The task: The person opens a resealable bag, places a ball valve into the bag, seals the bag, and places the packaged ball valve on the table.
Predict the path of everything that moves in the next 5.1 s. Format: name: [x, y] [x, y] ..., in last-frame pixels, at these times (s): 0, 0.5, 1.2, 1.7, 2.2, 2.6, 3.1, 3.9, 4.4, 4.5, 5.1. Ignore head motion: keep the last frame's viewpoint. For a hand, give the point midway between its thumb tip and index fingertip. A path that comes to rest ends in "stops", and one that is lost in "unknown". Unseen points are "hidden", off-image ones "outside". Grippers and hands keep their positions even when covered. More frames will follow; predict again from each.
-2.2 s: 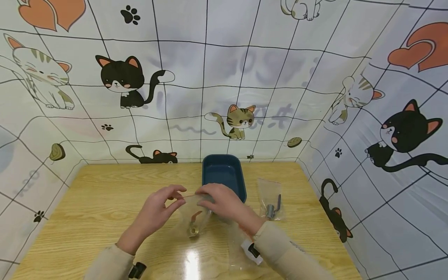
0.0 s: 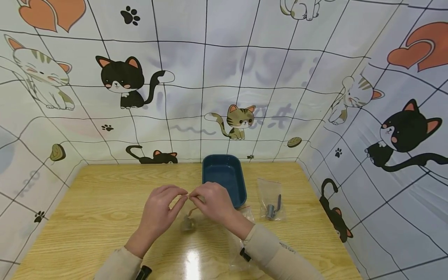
right hand: [193, 198] [191, 198] [192, 199] [194, 197] [194, 197] [195, 197] [196, 197] [198, 197] [201, 198] stops

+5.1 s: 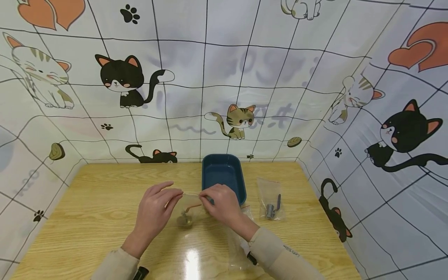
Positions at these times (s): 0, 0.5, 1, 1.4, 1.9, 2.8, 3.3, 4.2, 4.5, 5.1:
right hand: [202, 198] [204, 198] [207, 199] [208, 199] [210, 199] [214, 199] [207, 194] [185, 195] [185, 196] [190, 197]

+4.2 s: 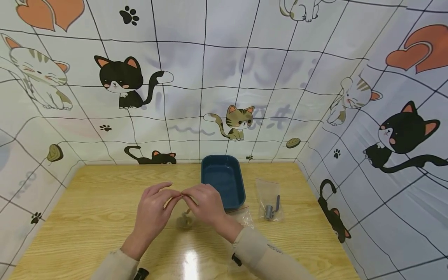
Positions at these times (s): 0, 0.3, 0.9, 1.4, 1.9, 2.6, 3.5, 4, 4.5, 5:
clear resealable bag with red zip strip: [187, 214] [187, 215] [186, 215] [187, 215] [188, 215] [189, 214] [184, 216] [180, 217] [178, 226] [177, 233]
brass ball valve with red handle: [185, 219] [184, 220] [184, 221] [185, 220] [185, 219] [185, 219] [179, 220] [177, 223] [188, 239] [188, 249]
left hand: [182, 197] [182, 198] [184, 199] [183, 199] [179, 198] [176, 199] [174, 199] [170, 198] [160, 198] [156, 201]
right hand: [185, 196] [184, 197] [189, 199] [196, 198] [205, 197] [213, 198] [200, 205] [192, 210] [193, 211] [193, 220]

